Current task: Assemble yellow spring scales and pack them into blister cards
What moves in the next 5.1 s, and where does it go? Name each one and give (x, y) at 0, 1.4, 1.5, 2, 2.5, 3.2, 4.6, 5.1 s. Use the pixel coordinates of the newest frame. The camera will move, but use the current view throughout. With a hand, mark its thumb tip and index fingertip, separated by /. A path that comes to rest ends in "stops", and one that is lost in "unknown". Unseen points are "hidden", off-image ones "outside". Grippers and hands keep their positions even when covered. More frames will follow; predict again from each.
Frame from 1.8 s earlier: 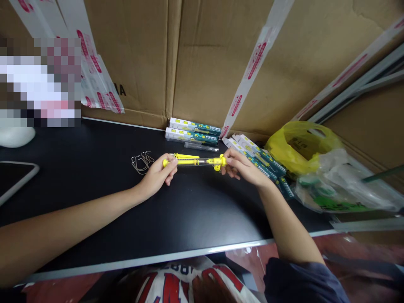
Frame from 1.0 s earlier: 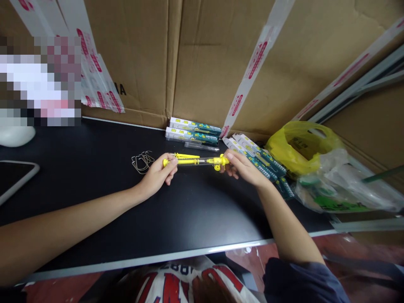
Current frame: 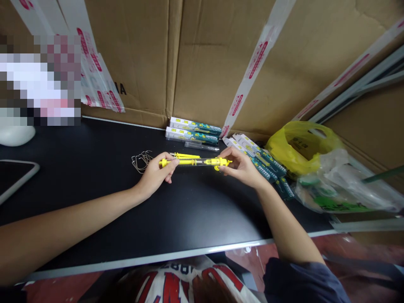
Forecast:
left hand: (180, 161)/(173, 165) (180, 160)/(174, 167) (180, 159)/(174, 167) (180, 160)/(174, 167) (180, 160)/(174, 167) (179, 161)/(175, 167) (175, 156)/(176, 154) (176, 157)/(175, 155)

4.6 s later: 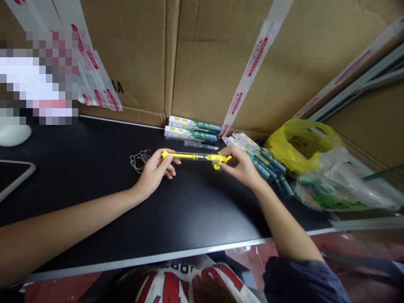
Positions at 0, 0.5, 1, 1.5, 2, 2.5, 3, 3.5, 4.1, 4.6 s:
right hand: (218, 164)/(220, 158) (218, 164)/(221, 158) (221, 163)/(222, 162) (221, 155)/(221, 167) (220, 159)/(220, 162) (220, 160)/(218, 159) (219, 164)/(220, 157) stops

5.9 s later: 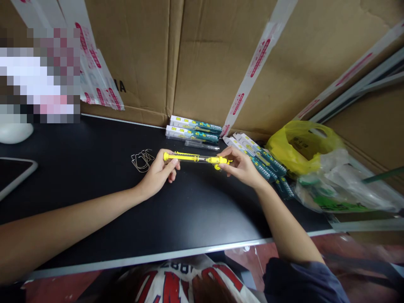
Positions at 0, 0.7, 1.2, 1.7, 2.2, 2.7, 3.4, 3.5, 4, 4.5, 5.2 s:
yellow spring scale with clear tube: (195, 158) (195, 158) (190, 167) (189, 160) (191, 159) stops
right hand: (219, 166)/(219, 159) (219, 166)/(220, 157) (220, 164)/(220, 159) (216, 168)/(215, 171) (216, 168)/(215, 162) (217, 167)/(218, 160) stops

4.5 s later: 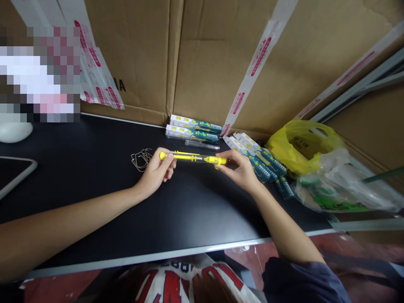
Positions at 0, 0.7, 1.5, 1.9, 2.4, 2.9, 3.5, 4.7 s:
yellow spring scale with clear tube: (193, 158) (193, 158) (193, 158) (194, 158) (193, 158) (194, 157) (194, 158) (186, 167)
left hand: (174, 154)/(171, 158) (174, 155)/(172, 158) (174, 154)/(172, 158) (175, 154)/(173, 158) (175, 155)/(172, 158) (174, 155)/(173, 158) (175, 155)/(173, 158) (185, 171)/(187, 160)

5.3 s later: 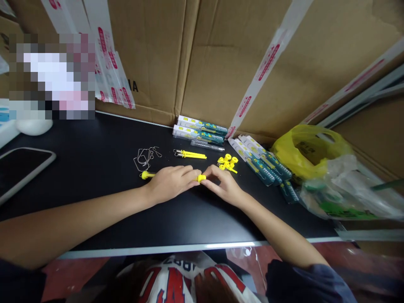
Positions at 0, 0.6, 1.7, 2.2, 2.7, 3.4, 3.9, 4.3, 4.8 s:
yellow spring scale with clear tube: (174, 177) (175, 178) (174, 178) (175, 179) (174, 179) (186, 208) (187, 211) (182, 196) (172, 187)
bent metal wire loop: hidden hidden hidden hidden hidden hidden hidden (174, 145) (209, 169)
left hand: (198, 183)/(198, 175) (198, 185)/(198, 181) (192, 184)/(196, 177) (193, 183)/(196, 177) (193, 183)/(197, 174) (200, 229)/(211, 218) (198, 234)/(209, 225) (200, 211)/(207, 200) (194, 170)/(194, 172)
right hand: (201, 183)/(203, 180) (206, 186)/(205, 191) (199, 188)/(199, 182) (200, 187)/(200, 182) (201, 190)/(200, 175) (161, 161)/(154, 158) (136, 166)/(142, 166) (181, 144)/(188, 142) (212, 170)/(215, 170)

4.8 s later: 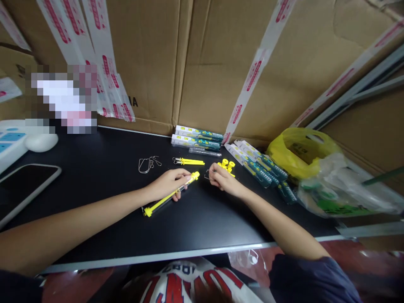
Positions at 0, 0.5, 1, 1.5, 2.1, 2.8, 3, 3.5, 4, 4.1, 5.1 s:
yellow spring scale with clear tube: (172, 194) (175, 195) (176, 198) (175, 197) (174, 199) (171, 200) (173, 199) (175, 201) (175, 201) (174, 202) (170, 200)
bent metal wire loop: (207, 174) (203, 181) (200, 185) (201, 183) (201, 184) (199, 185) (203, 174) (205, 175) (207, 174) (206, 174) (202, 173)
left hand: (192, 176)/(193, 178) (193, 178)/(194, 176) (195, 180)/(196, 179) (194, 180)/(195, 180) (195, 182)/(195, 182) (198, 180)/(190, 184) (196, 176)/(190, 180) (198, 175)/(190, 183) (196, 177)/(193, 188) (195, 177)/(192, 189) (192, 176)/(178, 194)
right hand: (210, 175)/(213, 175) (203, 179)/(208, 183) (202, 182)/(203, 185) (203, 180)/(202, 179) (203, 181)/(198, 180) (201, 184)/(197, 176) (196, 181)/(201, 180) (195, 182)/(201, 185) (196, 183)/(203, 184) stops

